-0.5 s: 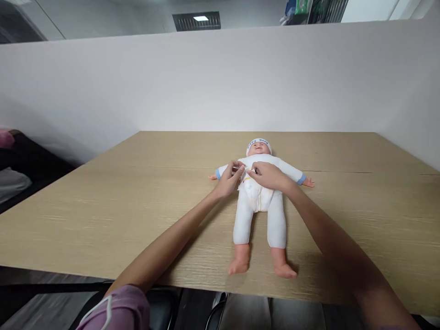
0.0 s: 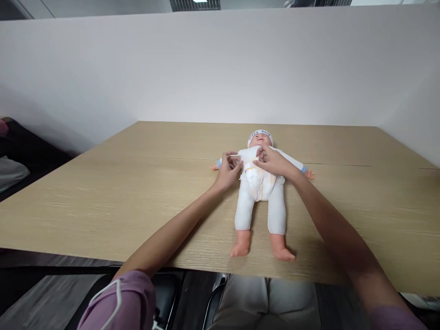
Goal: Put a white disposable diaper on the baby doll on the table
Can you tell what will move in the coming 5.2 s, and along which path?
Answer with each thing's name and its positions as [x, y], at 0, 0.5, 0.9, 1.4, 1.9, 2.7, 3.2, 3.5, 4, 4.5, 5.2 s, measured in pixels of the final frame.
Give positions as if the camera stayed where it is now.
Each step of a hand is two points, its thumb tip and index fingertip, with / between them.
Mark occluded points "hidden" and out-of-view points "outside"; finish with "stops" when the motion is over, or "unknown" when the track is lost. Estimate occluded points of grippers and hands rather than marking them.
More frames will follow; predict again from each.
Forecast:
left hand: [244, 161]/[237, 155] [254, 207]/[246, 208] [259, 199]/[246, 202] [256, 198]/[252, 199] [254, 197]/[243, 186] [254, 194]/[253, 191] stops
right hand: [256, 162]/[258, 157] [270, 202]/[271, 204] [264, 203]/[266, 202] [263, 209]/[263, 200] [263, 208]/[264, 199] [265, 206]/[265, 203] [264, 205]/[267, 201] [268, 195]/[277, 188] [268, 198]/[271, 199] [269, 195]/[273, 200] [296, 167]/[297, 163]

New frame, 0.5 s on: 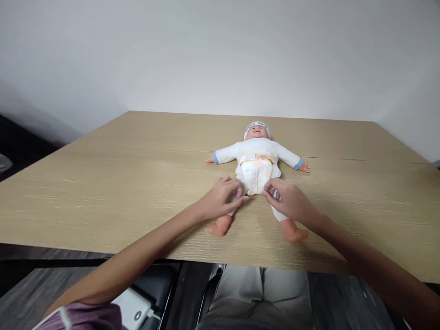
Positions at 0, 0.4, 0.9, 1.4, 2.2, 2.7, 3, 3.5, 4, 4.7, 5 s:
left hand: [249, 199]/[241, 201] [254, 191]/[242, 194] [251, 190]/[247, 191] [249, 189]/[238, 178] [249, 186]/[249, 184] stops
right hand: [266, 194]/[267, 196] [260, 195]/[262, 195] [258, 201]/[258, 192] [259, 200]/[260, 191] [260, 198]/[261, 195] [259, 197]/[262, 193] [264, 188]/[273, 180] [264, 191]/[266, 191] [265, 187]/[269, 193] [293, 160]/[294, 156] [282, 157]/[283, 156]

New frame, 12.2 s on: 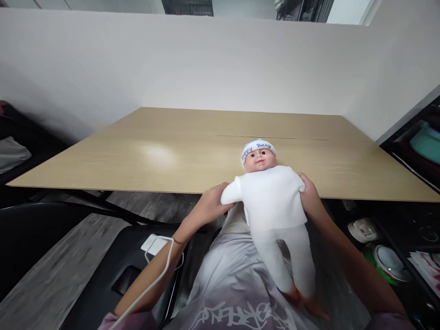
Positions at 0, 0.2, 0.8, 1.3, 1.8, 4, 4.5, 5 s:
baby doll in white clothes: [274, 213] [273, 206] [269, 194] [258, 157] [253, 140] [253, 132] stops
white disposable diaper: hidden hidden hidden hidden hidden [286, 241] [256, 208] [256, 210]
left hand: [237, 201]/[234, 192] [242, 192]/[237, 186] [234, 180]/[229, 172] [231, 149]/[225, 145] [227, 132]/[222, 127] [282, 270]/[280, 254] [251, 209]/[249, 211] [251, 212]/[250, 216]
right hand: [291, 185]/[290, 181] [293, 185]/[294, 181] [294, 181]/[298, 181] [279, 151]/[280, 147] [275, 136]/[279, 132] [298, 244]/[295, 225] [263, 207]/[265, 203] [270, 203]/[274, 196]

